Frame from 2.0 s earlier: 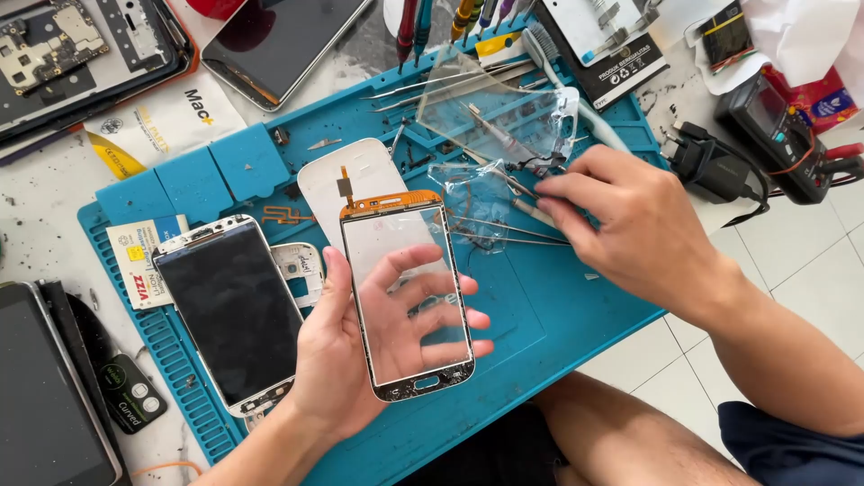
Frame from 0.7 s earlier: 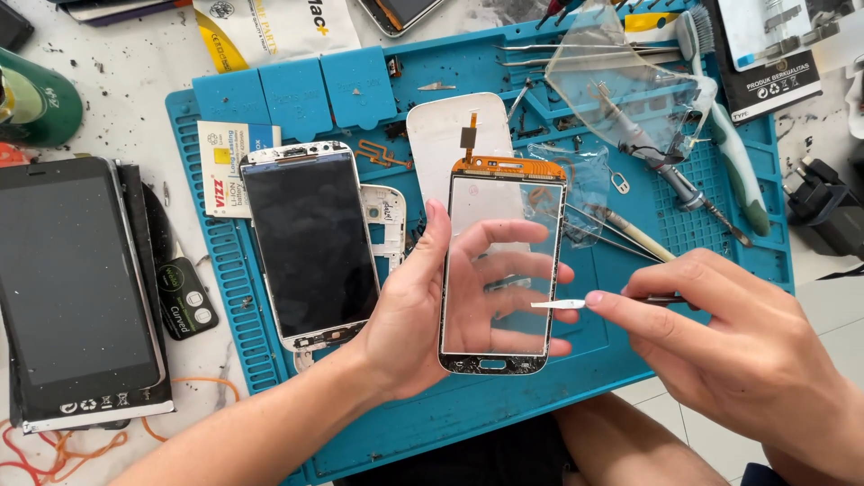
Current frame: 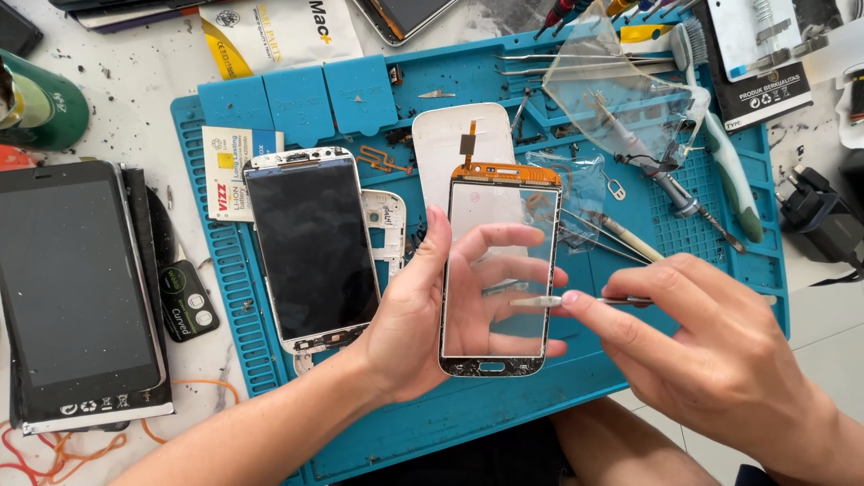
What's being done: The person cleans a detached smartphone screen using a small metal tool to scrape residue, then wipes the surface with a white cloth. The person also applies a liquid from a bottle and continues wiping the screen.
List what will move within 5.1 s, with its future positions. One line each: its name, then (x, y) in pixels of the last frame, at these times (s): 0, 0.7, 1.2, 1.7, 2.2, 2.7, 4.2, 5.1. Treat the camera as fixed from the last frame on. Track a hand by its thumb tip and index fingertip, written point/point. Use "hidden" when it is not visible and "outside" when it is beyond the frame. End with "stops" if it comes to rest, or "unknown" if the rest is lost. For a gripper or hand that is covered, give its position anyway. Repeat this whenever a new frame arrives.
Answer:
thin metal scraper tool: (632, 301) (632, 303) (628, 295) (614, 313) (615, 297) (622, 279) (618, 300) (612, 317)
right hand: (597, 315)/(569, 303) (591, 319)/(563, 303) (592, 303)/(562, 295) (580, 326)/(555, 319) (576, 310)/(547, 297) (569, 292)/(551, 280) (573, 301)/(551, 299) (562, 329)/(547, 316)

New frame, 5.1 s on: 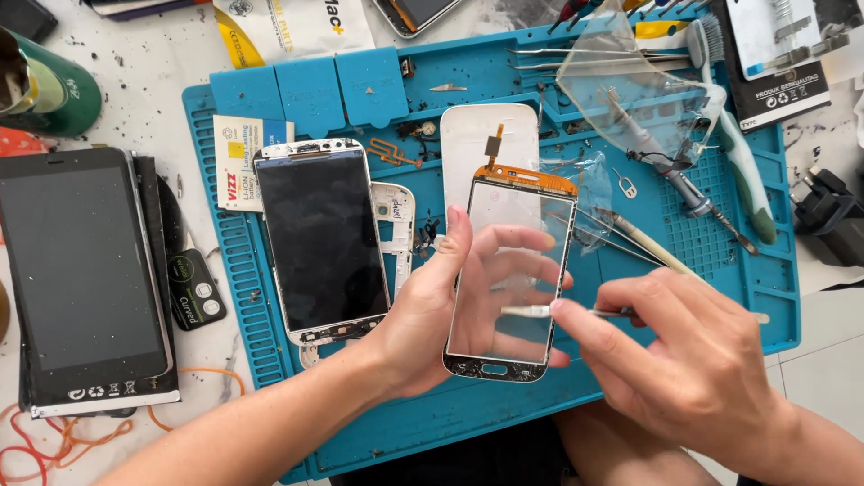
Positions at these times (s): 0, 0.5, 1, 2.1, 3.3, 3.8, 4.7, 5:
clear touchscreen glass with orange flex cable: (510, 274) (512, 284) (514, 284) (520, 291) stops
thin metal scraper tool: (624, 315) (635, 282) (630, 297) (654, 276) (678, 292) (660, 307) (643, 295) (642, 291)
left hand: (456, 206)/(553, 249) (465, 214)/(552, 261) (462, 215)/(554, 259) (474, 224)/(556, 267) (469, 221)/(557, 269) (470, 221)/(557, 267) (474, 222)/(557, 267) (476, 226)/(558, 268)
right hand: (572, 325)/(558, 312) (592, 280)/(569, 275) (581, 298)/(561, 288) (609, 272)/(587, 268) (652, 292)/(608, 285) (617, 314)/(580, 298) (598, 299)/(560, 294) (597, 295)/(555, 287)

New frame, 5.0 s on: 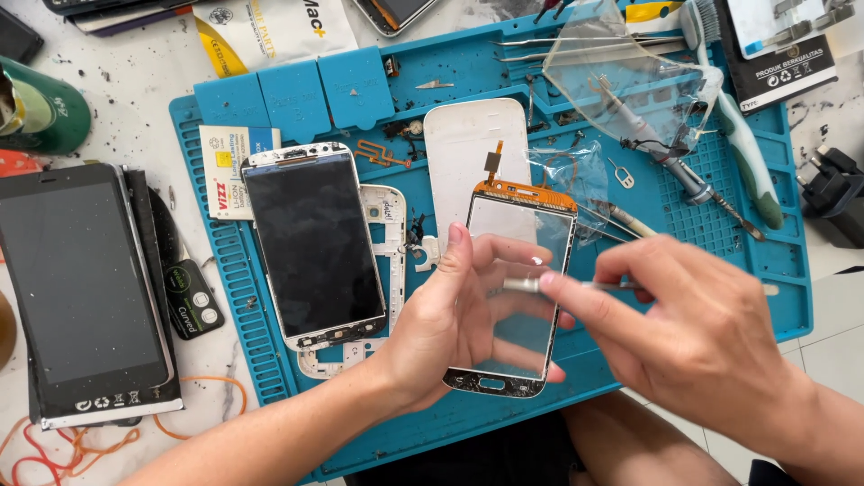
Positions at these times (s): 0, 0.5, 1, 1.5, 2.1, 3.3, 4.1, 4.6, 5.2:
clear touchscreen glass with orange flex cable: (512, 289) (513, 290) (514, 291) (516, 290) (519, 295) (521, 296) (519, 293) (526, 298) (533, 309)
thin metal scraper tool: (630, 286) (631, 269) (630, 283) (626, 305) (632, 288) (638, 283) (627, 291) (636, 308) (662, 301)
left hand: (460, 226)/(546, 265) (466, 227)/(549, 266) (468, 228)/(550, 273) (468, 228)/(550, 273) (473, 230)/(550, 278) (473, 237)/(546, 302) (471, 234)/(543, 296) (476, 240)/(550, 304) (481, 239)/(554, 313)
right hand: (585, 291)/(543, 284) (587, 266)/(540, 265) (586, 281)/(542, 280) (580, 310)/(543, 306) (586, 289)/(549, 284) (601, 280)/(558, 272) (581, 287)/(542, 284) (580, 309)/(553, 296) (641, 303)/(604, 279)

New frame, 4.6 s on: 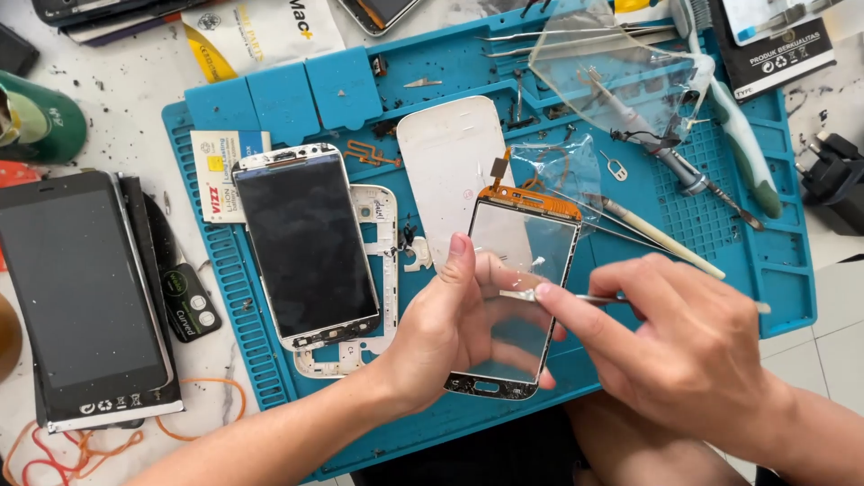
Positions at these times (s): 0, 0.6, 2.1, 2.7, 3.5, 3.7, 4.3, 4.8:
clear touchscreen glass with orange flex cable: (513, 293) (521, 304) (532, 339) (538, 334) (528, 343) (528, 339) (528, 342) (529, 347)
thin metal scraper tool: (624, 301) (649, 293) (677, 321) (655, 339) (656, 317) (648, 327) (652, 328) (642, 340)
left hand: (462, 237)/(538, 299) (466, 235)/(542, 308) (534, 345)/(549, 339) (553, 352)/(540, 344) (529, 351)/(542, 343) (549, 345)/(535, 345) (539, 349)/(537, 347) (564, 350)/(523, 361)
right hand: (568, 303)/(540, 291) (629, 296)/(590, 273) (643, 306)/(616, 291) (624, 324)/(611, 296) (621, 304)/(604, 294) (615, 314)/(602, 296) (616, 317)/(603, 297) (611, 332)/(607, 314)

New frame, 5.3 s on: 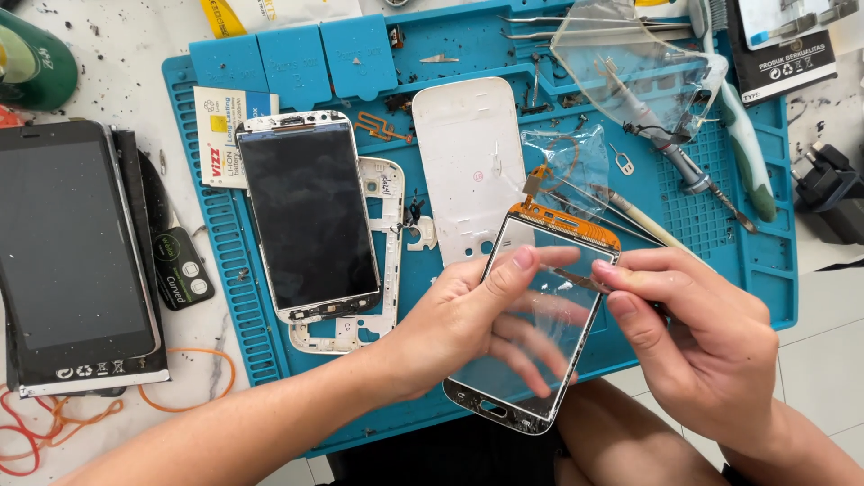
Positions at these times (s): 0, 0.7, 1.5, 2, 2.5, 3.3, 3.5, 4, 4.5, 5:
clear touchscreen glass with orange flex cable: (532, 319) (542, 301) (535, 290) (533, 297) (535, 289) (534, 289) (536, 301) (536, 294) (530, 301) (529, 310)
thin metal scraper tool: (652, 305) (642, 303) (628, 335) (647, 318) (650, 306) (675, 290) (666, 304) (686, 327) (682, 328) (690, 350)
left hand: (529, 251)/(582, 258) (527, 243)/(585, 263) (510, 240)/(572, 244) (514, 246)/(570, 248) (510, 244)/(567, 238) (512, 251)/(565, 241) (516, 257)/(568, 254) (515, 254)/(566, 245) (509, 239)/(553, 241) (514, 246)/(548, 253)
right hand: (619, 296)/(605, 278) (623, 301)/(612, 284) (602, 341)/(569, 333) (628, 314)/(586, 299) (624, 305)/(581, 290) (642, 284)/(605, 268) (634, 301)/(597, 279) (650, 332)/(611, 311) (652, 336)/(620, 312) (668, 353)/(629, 338)

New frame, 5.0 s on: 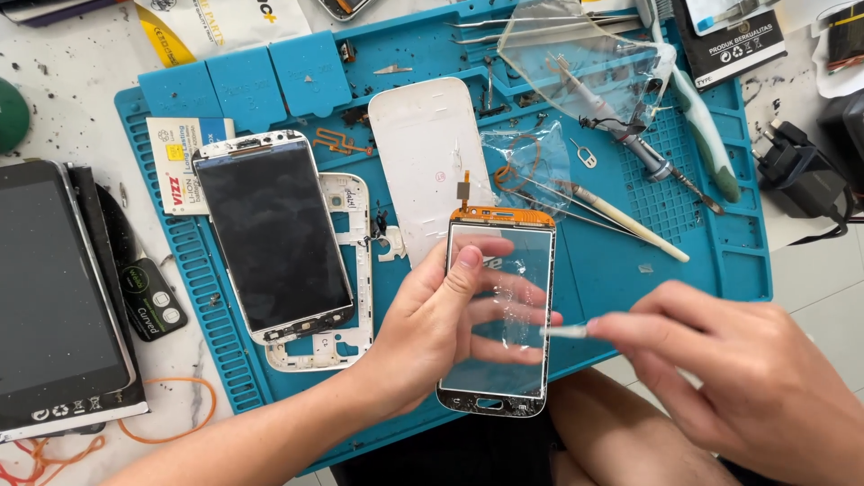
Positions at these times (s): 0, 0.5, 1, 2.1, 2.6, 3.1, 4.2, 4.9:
clear touchscreen glass with orange flex cable: (497, 312) (498, 315) (509, 335) (531, 324) stops
thin metal scraper tool: (655, 339) (612, 264) (593, 262) (610, 264) (609, 267) (608, 273) (603, 284) (608, 269)
left hand: (475, 250)/(513, 253) (478, 253)/(514, 263) (507, 289)/(519, 288) (514, 297)/(542, 246) (515, 295)/(544, 248) (510, 293)/(541, 249) (510, 294)/(542, 259) (509, 285)/(543, 261)
right hand: (635, 344)/(596, 332) (555, 274)/(607, 269) (529, 305)/(592, 270) (528, 308)/(604, 277) (526, 314)/(605, 280) (559, 314)/(608, 285) (544, 325)/(603, 295) (563, 316)/(605, 287)

